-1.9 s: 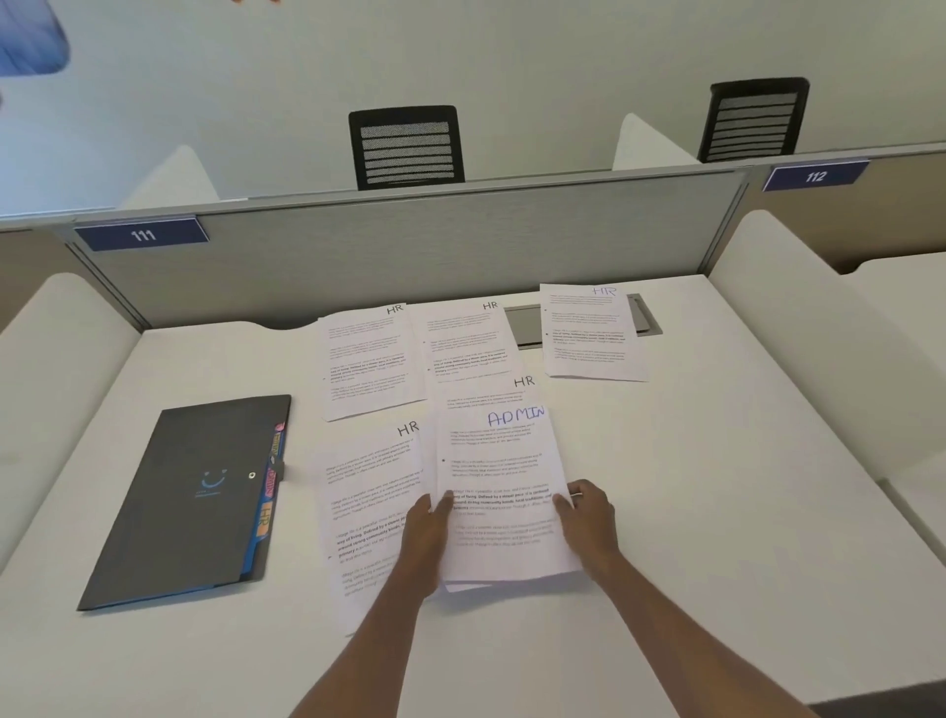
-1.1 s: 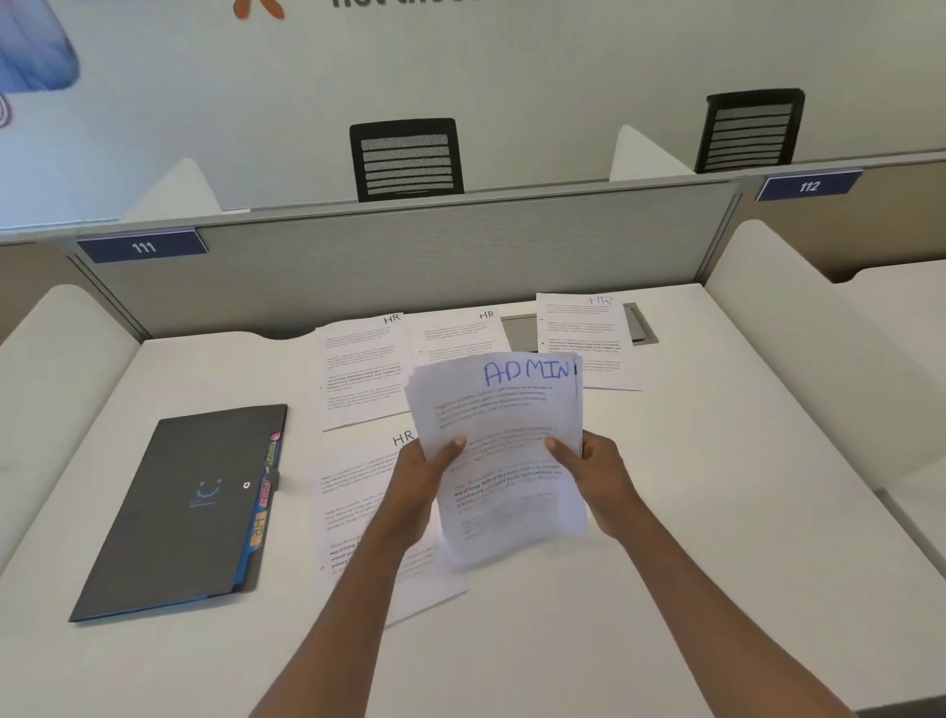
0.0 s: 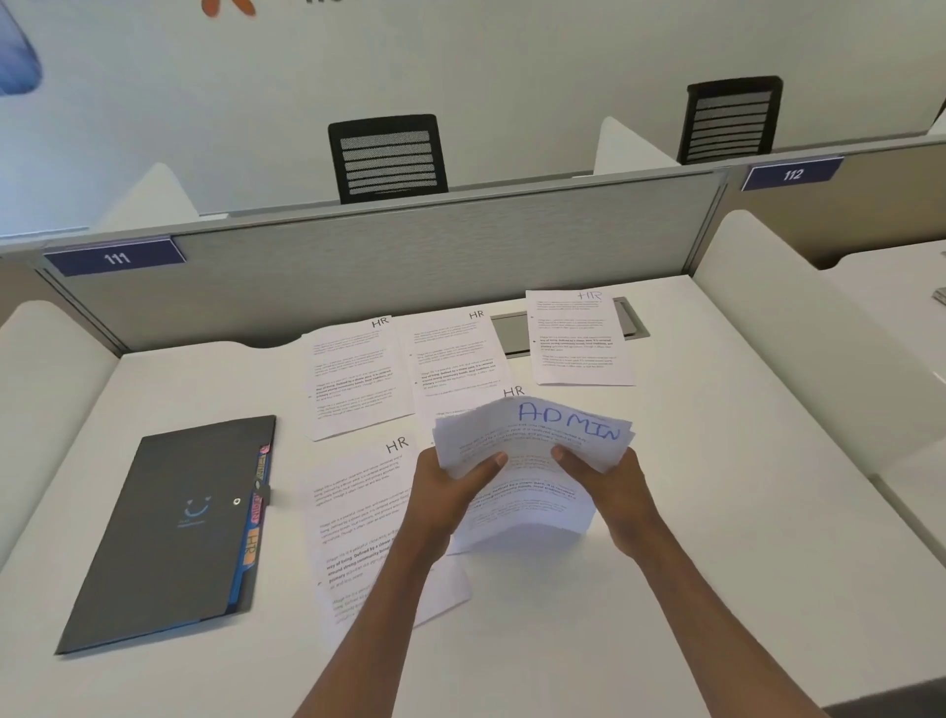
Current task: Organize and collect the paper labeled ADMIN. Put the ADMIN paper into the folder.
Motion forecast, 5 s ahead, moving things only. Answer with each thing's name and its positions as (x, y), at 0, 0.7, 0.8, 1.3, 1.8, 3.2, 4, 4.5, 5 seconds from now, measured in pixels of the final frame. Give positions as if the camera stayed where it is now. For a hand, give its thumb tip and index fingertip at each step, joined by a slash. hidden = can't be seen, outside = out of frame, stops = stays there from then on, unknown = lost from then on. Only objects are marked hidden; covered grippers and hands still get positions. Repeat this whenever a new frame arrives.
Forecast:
stack of papers labeled ADMIN: (526, 471) (524, 475) (523, 464) (454, 460) (377, 474) (343, 512) (340, 511) (303, 497) (236, 487)
dark gray smiley folder: (177, 527) (177, 527) (177, 527) (177, 527) (177, 527) (160, 532) (153, 526) (154, 527) (143, 517)
left hand: (504, 460)/(493, 433) (499, 488)/(492, 466) (496, 495)/(493, 476) (405, 509)/(411, 495) (230, 517)/(235, 516) (217, 529)/(193, 521) (214, 555)/(177, 513) (163, 543)/(186, 482) (142, 527)/(151, 474)
right hand: (555, 455)/(555, 432) (545, 480)/(551, 460) (543, 481)/(548, 464) (482, 471)/(481, 462) (411, 481)/(413, 473) (372, 518)/(375, 511) (369, 516)/(374, 509) (333, 500)/(338, 492) (267, 482)/(281, 473)

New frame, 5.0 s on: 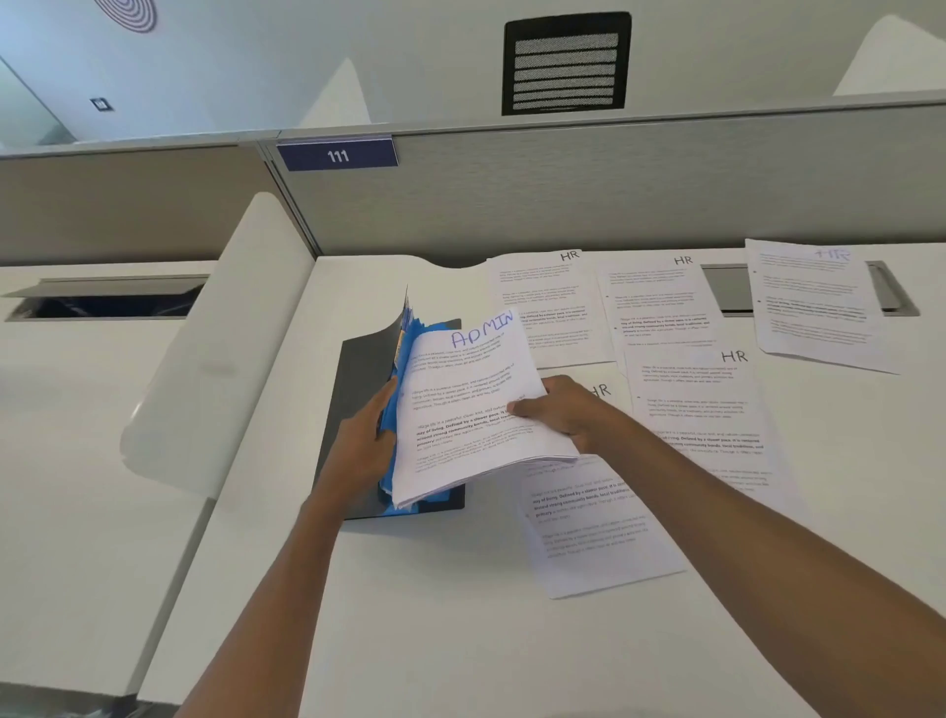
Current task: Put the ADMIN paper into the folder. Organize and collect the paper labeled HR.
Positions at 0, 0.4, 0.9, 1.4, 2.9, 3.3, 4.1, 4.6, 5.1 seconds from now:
stack of papers labeled ADMIN: (473, 407) (499, 338) (477, 393) (457, 385) (452, 409) (463, 408) hidden hidden hidden
dark gray smiley folder: (381, 417) (382, 418) (383, 418) (377, 414) (411, 417) (406, 428) stops
left hand: (385, 427)/(391, 378) (390, 422)/(398, 372) (399, 424)/(399, 375) (400, 419)/(403, 371) (441, 421)/(433, 378) (448, 452)/(459, 406) (459, 467)/(455, 459) (596, 481)/(598, 450) (732, 491)/(717, 449)
right hand: (509, 409)/(512, 402) (542, 356)/(543, 350) (517, 391)/(521, 380) (491, 381)/(489, 376) (457, 421)/(458, 415) (470, 460)/(466, 439) (539, 495)/(530, 484) (680, 476)/(677, 466) (791, 461)/(800, 449)

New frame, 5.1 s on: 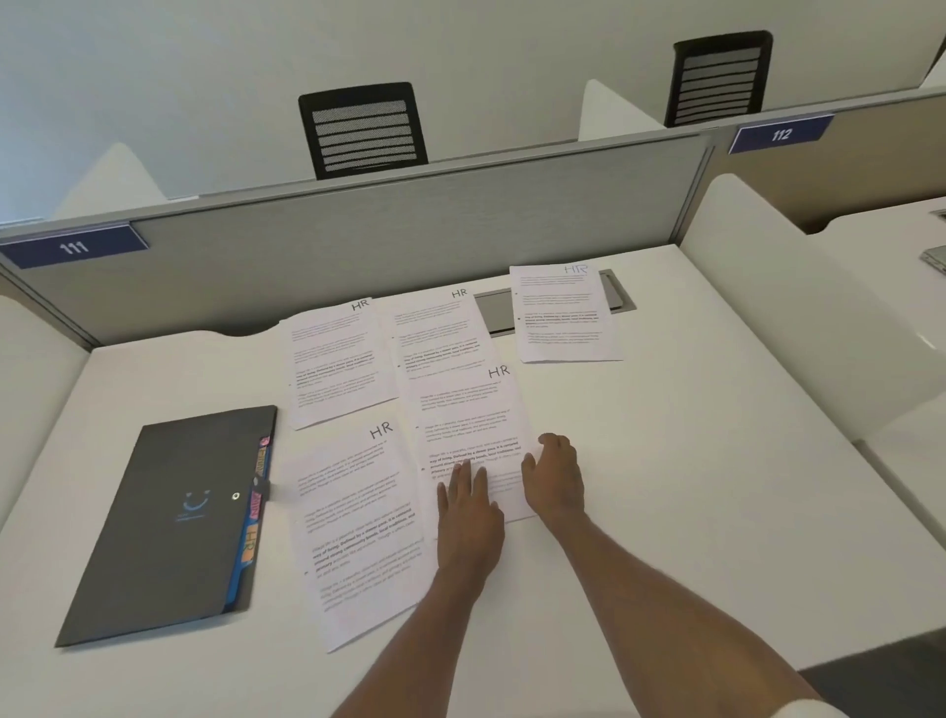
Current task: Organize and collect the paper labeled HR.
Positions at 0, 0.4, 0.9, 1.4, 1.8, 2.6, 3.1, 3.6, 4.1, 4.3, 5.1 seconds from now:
sheet with black HR label: (476, 443) (479, 441) (477, 433) (504, 424) (517, 421) (520, 431) (520, 429) (512, 485) hidden hidden hidden
sheet with blue HR label: (563, 312) (563, 312) (563, 312) (563, 312) (563, 312) (563, 308) (579, 270) (531, 399) (522, 438) (495, 422) (396, 448)
left hand: (487, 496)/(475, 460) (497, 497)/(483, 463) (498, 498)/(485, 464) (460, 445)/(435, 435) (476, 442)/(474, 446) (476, 440)/(478, 445) (479, 440)/(477, 440) (457, 448)/(463, 456) (473, 452)/(476, 455) (444, 441)/(448, 436) (346, 472)/(349, 466)
right hand: (531, 455)/(541, 443) (526, 454)/(544, 444) (516, 450)/(523, 445) (562, 432)/(554, 431) (576, 403)/(574, 400) (581, 348)/(608, 342) (605, 321)/(615, 312) (580, 455)/(583, 450) (583, 484)/(592, 478) (562, 453)/(573, 444) (460, 380)/(496, 363)

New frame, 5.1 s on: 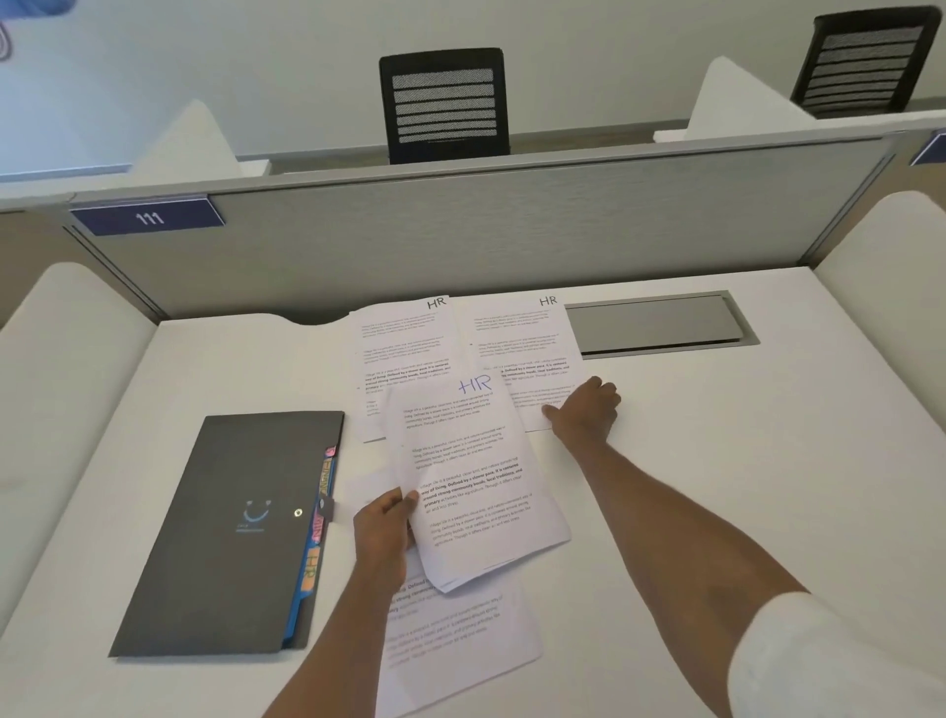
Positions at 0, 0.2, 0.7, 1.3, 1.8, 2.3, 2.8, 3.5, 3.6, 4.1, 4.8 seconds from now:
sheet with black HR label: (525, 355) (533, 356) (567, 325) (544, 495) (539, 521) (435, 482) (364, 499) (451, 510) (479, 517) (519, 550) hidden
sheet with black HR label: (443, 600) (443, 600) (443, 600) (443, 600) (443, 600) (443, 600) (443, 600) (575, 507) (618, 485) (617, 499) (556, 532)
left hand: (415, 501)/(418, 494) (411, 503)/(416, 496) (413, 511)/(418, 507) (472, 529)/(478, 525) (480, 540)/(488, 527) (369, 525)/(372, 507) (295, 548)/(300, 531) (383, 537)/(392, 526) (404, 537)/(414, 527) (483, 541)/(494, 535) (499, 534)/(495, 541)
right hand: (547, 409)/(591, 393) (548, 409)/(581, 397) (607, 389)/(613, 387) (593, 560)/(595, 544) (598, 568)/(610, 559) (542, 583)/(566, 566) (462, 610)/(508, 579) (653, 523)/(641, 523) (688, 506)/(678, 500) (670, 526)/(673, 526) (609, 548)/(620, 522)

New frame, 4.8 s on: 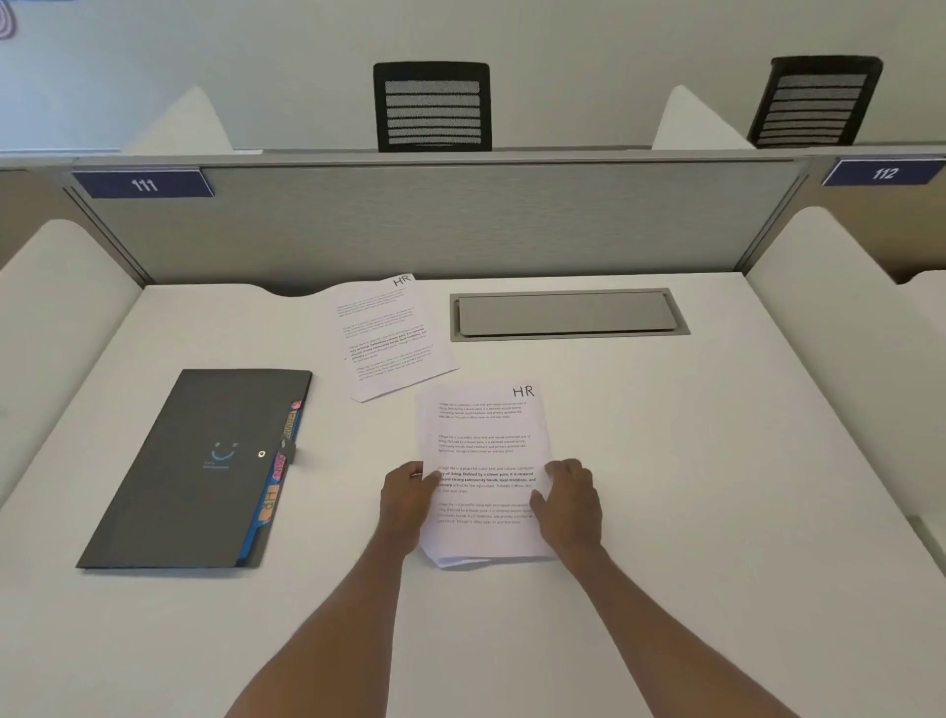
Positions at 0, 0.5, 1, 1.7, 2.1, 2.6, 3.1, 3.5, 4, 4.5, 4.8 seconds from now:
sheet with black HR label: (386, 336) (386, 336) (386, 336) (394, 335) (456, 373) (495, 459) (487, 456) (499, 447) (509, 435) (532, 454) (532, 452)
left hand: (440, 477)/(438, 485) (438, 483)/(437, 489) (437, 481)/(437, 487) (436, 480)/(435, 486) (437, 479)/(438, 479) (429, 463)/(434, 471) (433, 470)/(426, 455) (434, 451)/(436, 435) (469, 413)/(472, 399) (500, 438)/(500, 422) (498, 447)/(500, 432)
right hand: (537, 494)/(549, 473) (481, 390)/(489, 383) (421, 367)/(454, 350) (449, 369)/(451, 363) (511, 439)/(512, 435) (553, 526)/(549, 525) (566, 490)/(579, 494) (552, 426)/(550, 426) (562, 430)/(551, 426) (559, 445)/(561, 431) (559, 448)/(559, 434)

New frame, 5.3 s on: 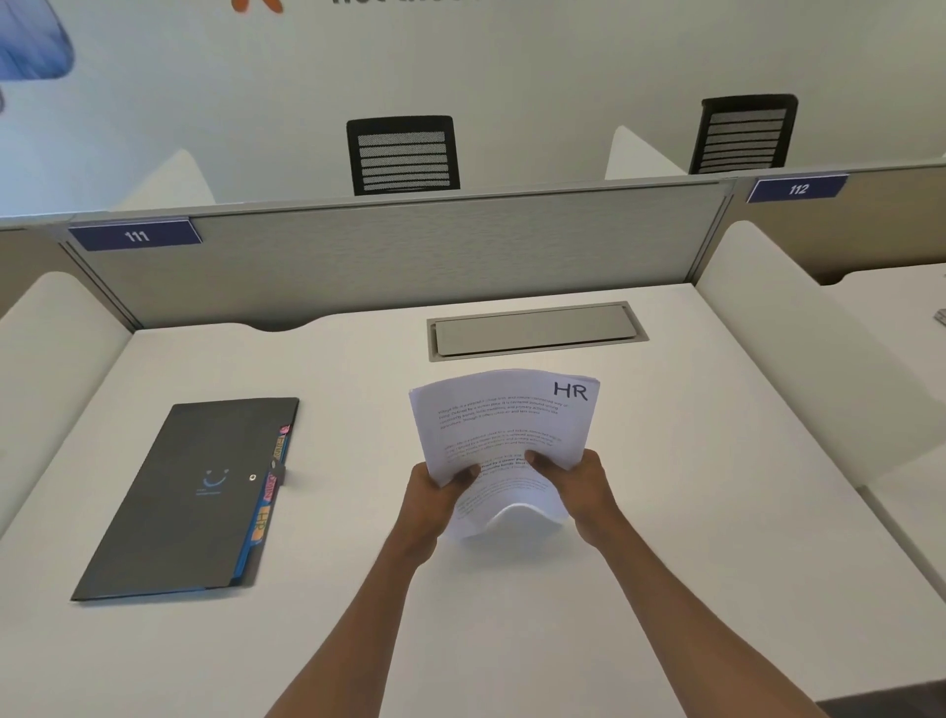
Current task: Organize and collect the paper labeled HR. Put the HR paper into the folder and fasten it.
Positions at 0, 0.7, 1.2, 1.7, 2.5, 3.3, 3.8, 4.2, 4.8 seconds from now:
dark gray smiley folder: (198, 494) (198, 494) (198, 494) (203, 491) (320, 492) (384, 490) (381, 487) (399, 477) (417, 467)
sheet with black HR label: (504, 449) (502, 439) (464, 444) (475, 474) (496, 481) (551, 485) (551, 486) (531, 485) (506, 470)
left hand: (477, 471)/(478, 460) (447, 517)/(453, 508) (358, 490)/(366, 478) (246, 500)/(225, 482) (380, 506)/(344, 483) (449, 500)/(408, 468) (419, 492)/(419, 470) (425, 453)/(406, 451) (482, 508)/(424, 430)
right hand: (527, 457)/(530, 446) (524, 477)/(526, 467) (502, 471)/(499, 464) (509, 494)/(507, 488) (531, 504)/(530, 496) (592, 512)/(587, 504) (590, 512)/(585, 503) (568, 511)/(563, 500) (503, 496)/(496, 484)

